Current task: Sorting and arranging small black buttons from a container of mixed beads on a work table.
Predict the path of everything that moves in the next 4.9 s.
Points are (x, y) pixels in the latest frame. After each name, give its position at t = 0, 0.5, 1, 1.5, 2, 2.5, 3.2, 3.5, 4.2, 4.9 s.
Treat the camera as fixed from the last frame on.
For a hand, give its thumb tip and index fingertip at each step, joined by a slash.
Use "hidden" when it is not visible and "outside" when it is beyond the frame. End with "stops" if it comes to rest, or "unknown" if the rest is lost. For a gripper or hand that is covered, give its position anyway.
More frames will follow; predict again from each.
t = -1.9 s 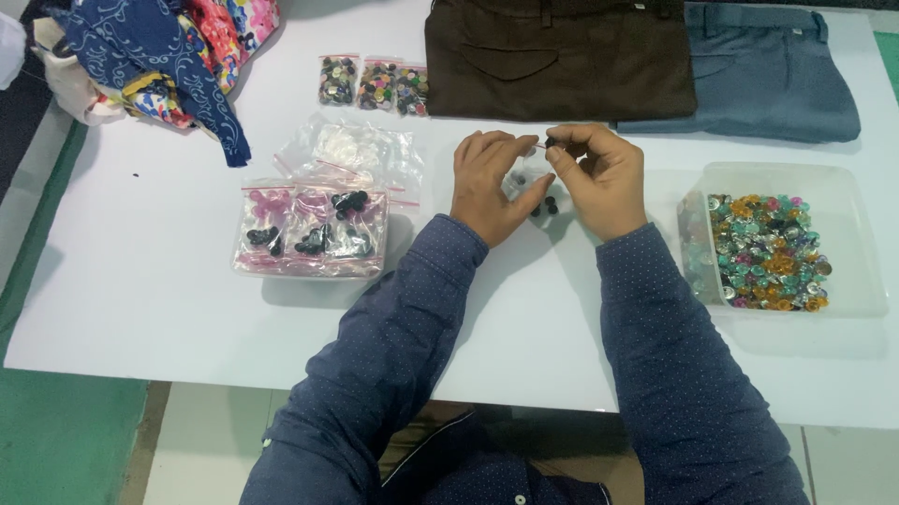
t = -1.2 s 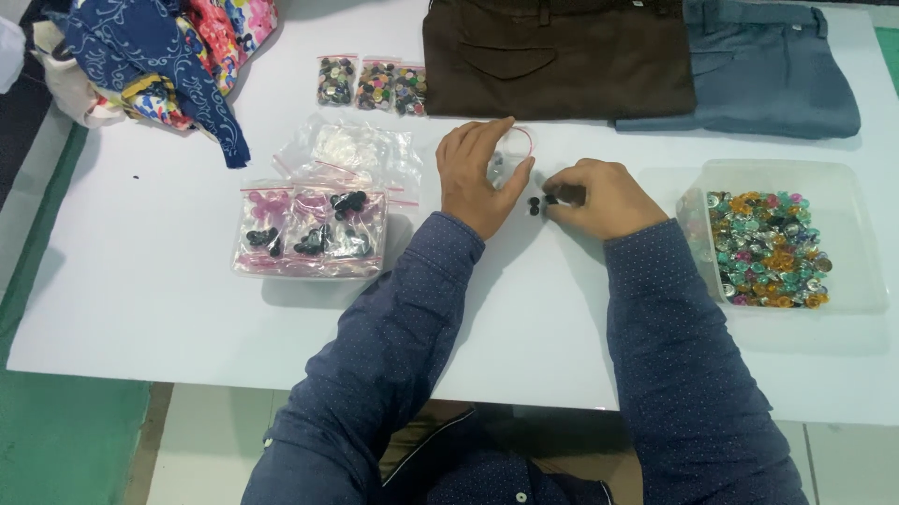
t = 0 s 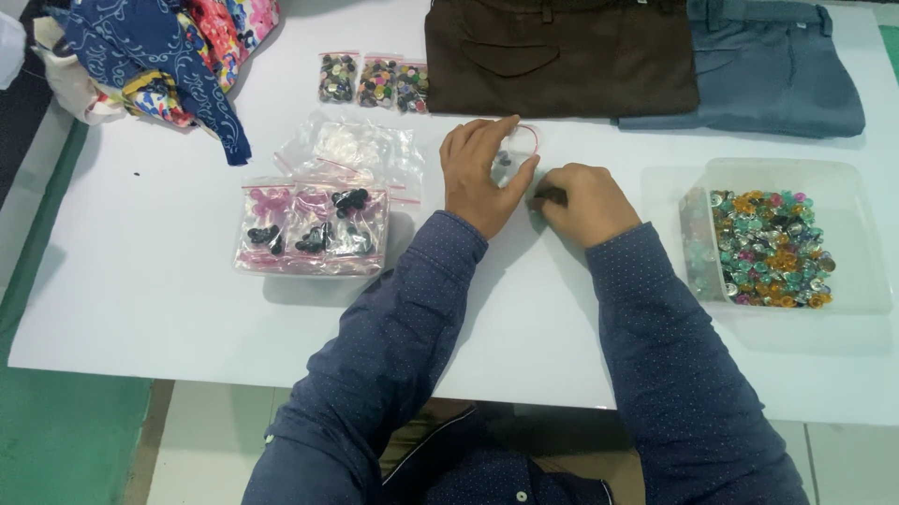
small clear zip bag with red seal: (514, 154) (532, 160) (532, 171) (549, 198) (539, 187) (548, 176) (493, 197) (348, 214) (349, 218) (362, 222)
pair of small black buttons: (537, 202) (564, 139) (555, 144) hidden hidden hidden hidden hidden hidden hidden
left hand: (536, 159)/(518, 120) (552, 167)/(539, 126) (553, 187)/(551, 134) (534, 182)/(528, 181) (522, 176)/(517, 171) (533, 160)/(530, 160) (430, 238)/(426, 212) (310, 284)/(298, 261) (284, 270)/(251, 243) (513, 282)/(512, 246)
right hand: (546, 204)/(538, 191) (555, 143)/(564, 135) (544, 163)/(542, 166) (561, 175)/(556, 136) (533, 199)/(539, 194) (548, 190)/(546, 160) (473, 191)/(477, 155) (308, 202)/(299, 161) (311, 231)/(313, 178) (516, 220)/(539, 178)

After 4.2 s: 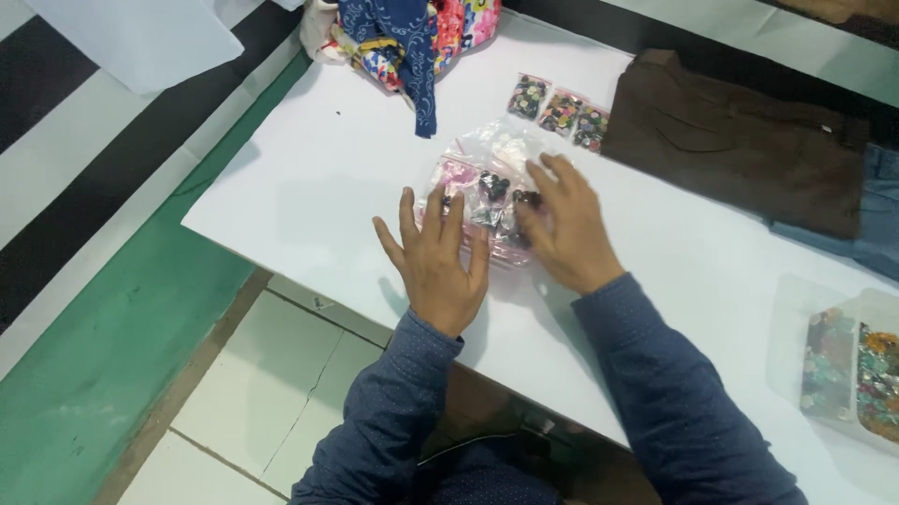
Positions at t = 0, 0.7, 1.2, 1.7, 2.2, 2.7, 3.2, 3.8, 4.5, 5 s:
left hand: (481, 227)/(463, 195) (654, 317)/(666, 284) (707, 333)/(733, 295) outside outside (888, 377)/outside (881, 363)/outside (883, 353)/outside outside (888, 365)/(881, 358)
right hand: (514, 205)/(527, 163) (674, 264)/(702, 236) (736, 344)/(771, 332) outside outside/(894, 404) outside/(893, 365) outside outside outside outside

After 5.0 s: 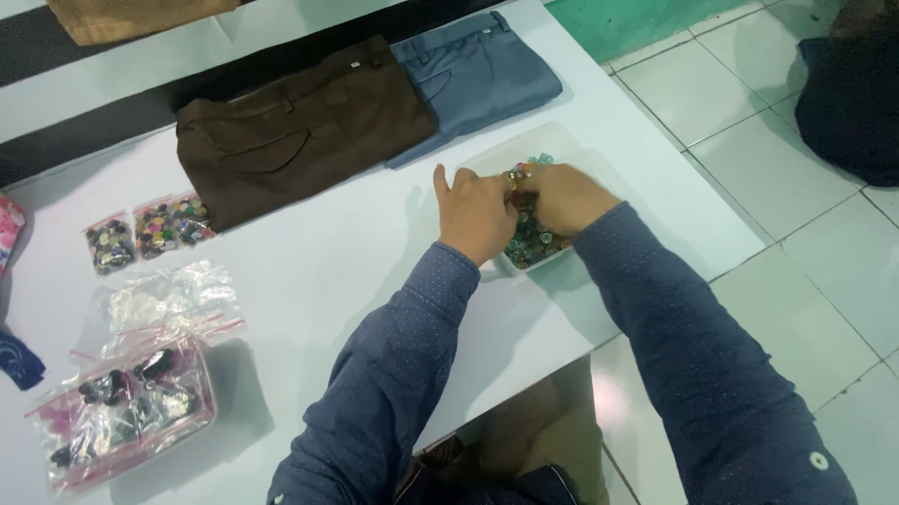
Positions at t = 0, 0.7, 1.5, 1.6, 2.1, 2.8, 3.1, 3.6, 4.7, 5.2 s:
left hand: (505, 208)/(502, 204) (502, 221)/(500, 214) (485, 199)/(491, 189) (486, 200)/(491, 188) (484, 201)/(491, 188) (484, 199)/(492, 189) (486, 198)/(494, 191) (490, 199)/(498, 191) (504, 235)/(510, 226) (497, 213)/(505, 208)
right hand: (537, 201)/(519, 193) (566, 210)/(548, 214) (563, 202)/(541, 191) (565, 196)/(545, 183) (541, 184)/(529, 181) (539, 197)/(524, 189) (534, 186)/(521, 176) (536, 176)/(531, 175) (564, 199)/(536, 168) (552, 219)/(547, 213)

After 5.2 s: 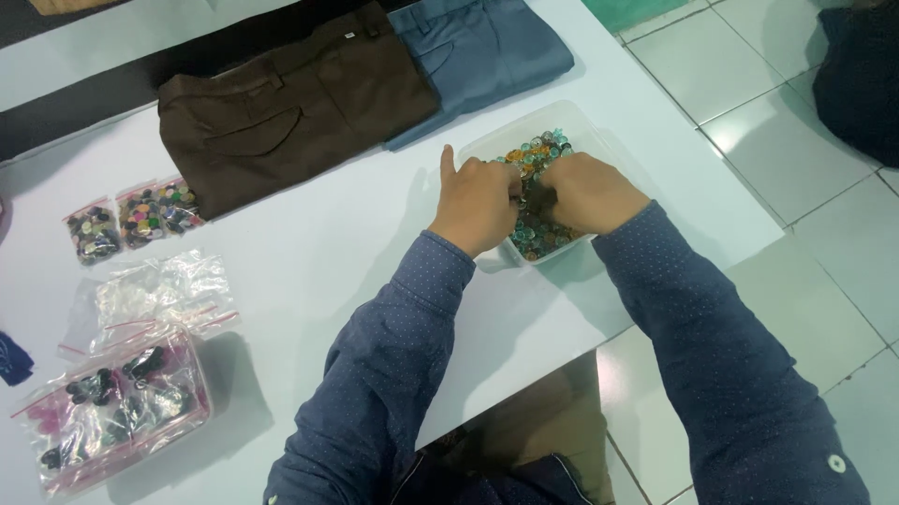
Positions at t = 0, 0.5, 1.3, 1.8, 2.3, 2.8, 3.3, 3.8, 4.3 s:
small shiny black button: hidden hidden (432, 204) (339, 245) (339, 243) (343, 247) (340, 247) (349, 248) hidden
small shiny black button: hidden hidden (443, 193) (353, 239) (351, 247) (352, 247) (350, 243) (354, 242) (357, 234)
left hand: (505, 203)/(513, 196) (508, 196)/(517, 186) (433, 211)/(436, 192) (339, 255)/(343, 237) (338, 252)/(338, 230) (334, 255)/(342, 240) (343, 253)/(339, 240) (353, 258)/(349, 235) (343, 246)/(339, 218)
right hand: (562, 207)/(557, 200) (552, 194)/(544, 180) (430, 204)/(438, 192) (359, 247)/(348, 238) (355, 252)/(344, 238) (361, 251)/(352, 242) (359, 247)/(355, 237) (363, 244)/(356, 233) (447, 266)/(417, 253)

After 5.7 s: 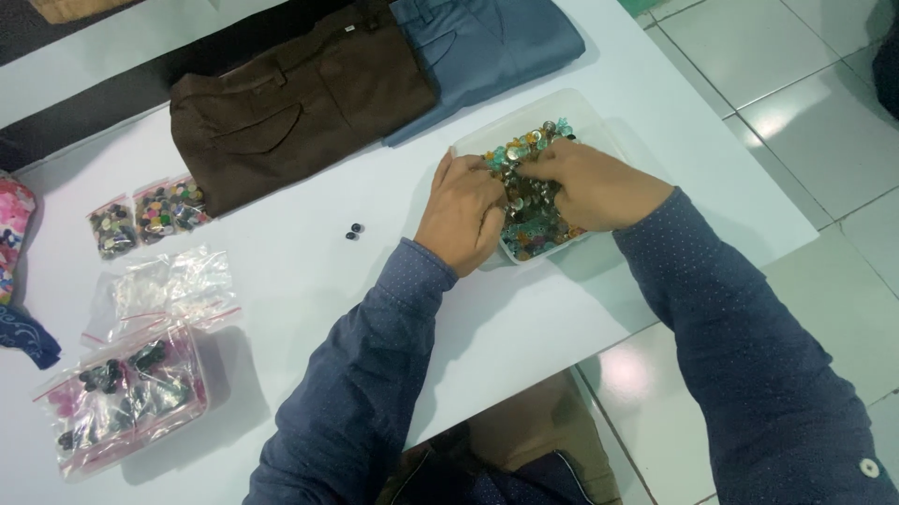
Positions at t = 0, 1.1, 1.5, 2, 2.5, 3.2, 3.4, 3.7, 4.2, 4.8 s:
small shiny black button: hidden hidden hidden hidden (511, 148) (467, 158) (468, 163) (468, 162) (465, 168) (465, 170)
left hand: (497, 206)/(501, 211) (444, 184)/(472, 165) (438, 181)/(464, 165) (443, 180)/(469, 168) (472, 175)/(484, 156) (467, 165)/(469, 158) (466, 169)/(470, 164) stops
right hand: (563, 188)/(528, 171) (520, 174)/(509, 155) (518, 169)/(508, 157) (499, 174)/(483, 162) (513, 154)/(510, 137) (535, 189)/(526, 183) (556, 205)/(532, 209) (532, 168)/(536, 163) (508, 173)/(499, 159) (516, 182)/(509, 160)

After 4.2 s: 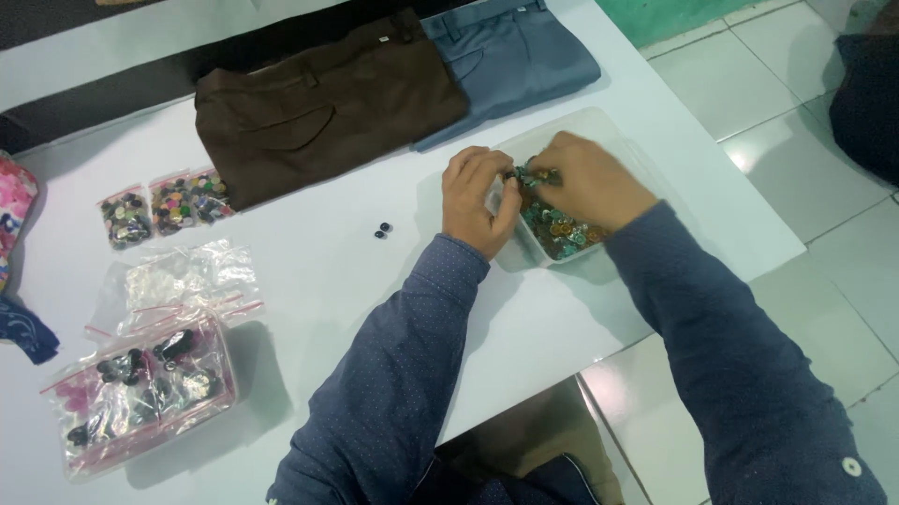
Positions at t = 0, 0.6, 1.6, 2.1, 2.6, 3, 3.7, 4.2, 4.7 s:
left hand: (512, 178)/(514, 173) (513, 178)/(515, 173) (514, 177)/(515, 172) (513, 177)/(515, 173) (515, 178)/(516, 168) (517, 178)/(516, 169) (515, 177)/(519, 170) (565, 198)/(566, 197) (554, 213)/(552, 210)
right hand: (542, 181)/(532, 168) (548, 191)/(540, 170) (593, 173)/(587, 165) (575, 172)/(567, 168) (576, 197)/(579, 188) (572, 191)/(566, 181) (581, 179)/(569, 157) (587, 193)/(569, 182) (619, 190)/(602, 187)

